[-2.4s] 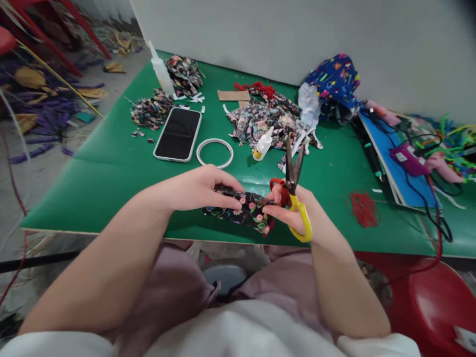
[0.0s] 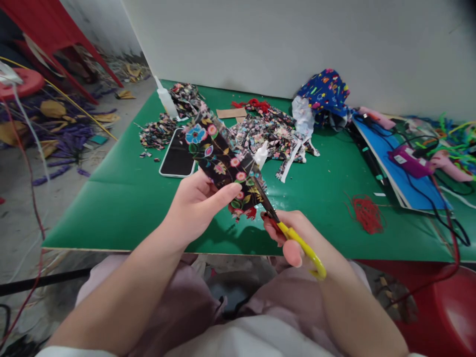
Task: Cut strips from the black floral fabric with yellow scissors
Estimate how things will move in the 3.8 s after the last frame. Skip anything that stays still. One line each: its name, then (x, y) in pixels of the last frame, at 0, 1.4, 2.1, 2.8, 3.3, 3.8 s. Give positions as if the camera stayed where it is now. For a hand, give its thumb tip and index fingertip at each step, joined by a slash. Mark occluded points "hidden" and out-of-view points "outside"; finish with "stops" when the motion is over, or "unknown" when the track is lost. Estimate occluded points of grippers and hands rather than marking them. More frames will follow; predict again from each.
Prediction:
right hand: (304, 253)/(280, 239) (295, 261)/(266, 237) (288, 251)/(272, 240) (278, 255)/(276, 246) (291, 263)/(268, 247) unknown

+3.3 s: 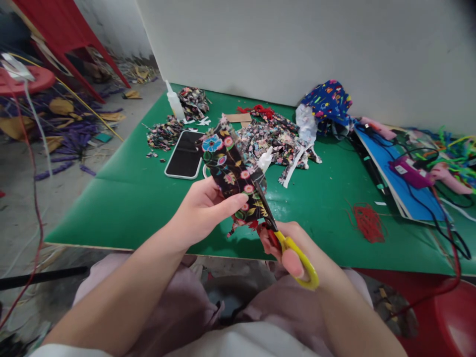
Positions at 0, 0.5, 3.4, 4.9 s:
black floral fabric piece: (232, 178) (233, 176) (243, 189) (244, 194)
left hand: (248, 196)/(248, 192) (246, 195)/(247, 192) (257, 210)/(259, 206) (254, 204)/(254, 201)

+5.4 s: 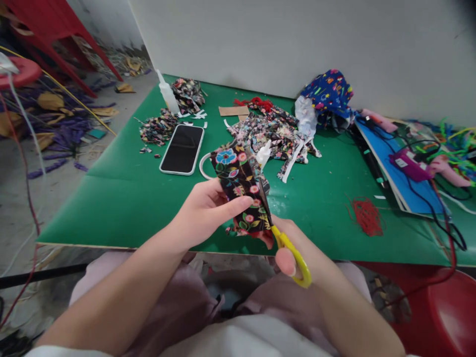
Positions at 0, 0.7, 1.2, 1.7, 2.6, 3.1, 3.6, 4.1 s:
black floral fabric piece: (241, 190) (239, 188) (240, 185) (246, 192) (251, 198) (251, 199) (254, 202) (260, 207)
left hand: (252, 200)/(252, 196) (252, 199)/(252, 195) (246, 191)/(247, 191) (249, 192)/(249, 189) (256, 202)/(256, 198) (256, 201)/(255, 198) (261, 206)/(259, 201) (267, 212)/(264, 209)
right hand: (295, 267)/(266, 242) (279, 253)/(261, 246) (273, 248)/(270, 246) unknown

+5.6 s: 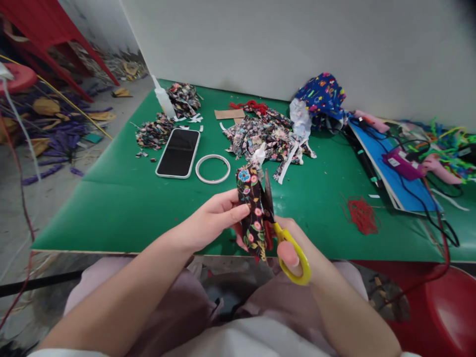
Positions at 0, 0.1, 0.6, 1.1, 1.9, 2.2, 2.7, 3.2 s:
black floral fabric piece: (252, 208) (251, 210) (260, 215) (259, 216) (228, 194) (230, 198) (249, 212) (254, 221)
left hand: (255, 209)/(259, 211) (253, 209)/(257, 213) (262, 218)/(264, 219) (263, 220)/(263, 223) (235, 192)/(238, 193) (234, 196)/(236, 195) (255, 209)/(256, 190) (260, 218)/(261, 202)
right hand: (295, 261)/(247, 242) (292, 260)/(248, 240) (291, 255)/(250, 232) (285, 243)/(251, 235) (285, 246)/(264, 235) (297, 257)/(266, 242) (279, 254)/(263, 242) (278, 248)/(251, 240)

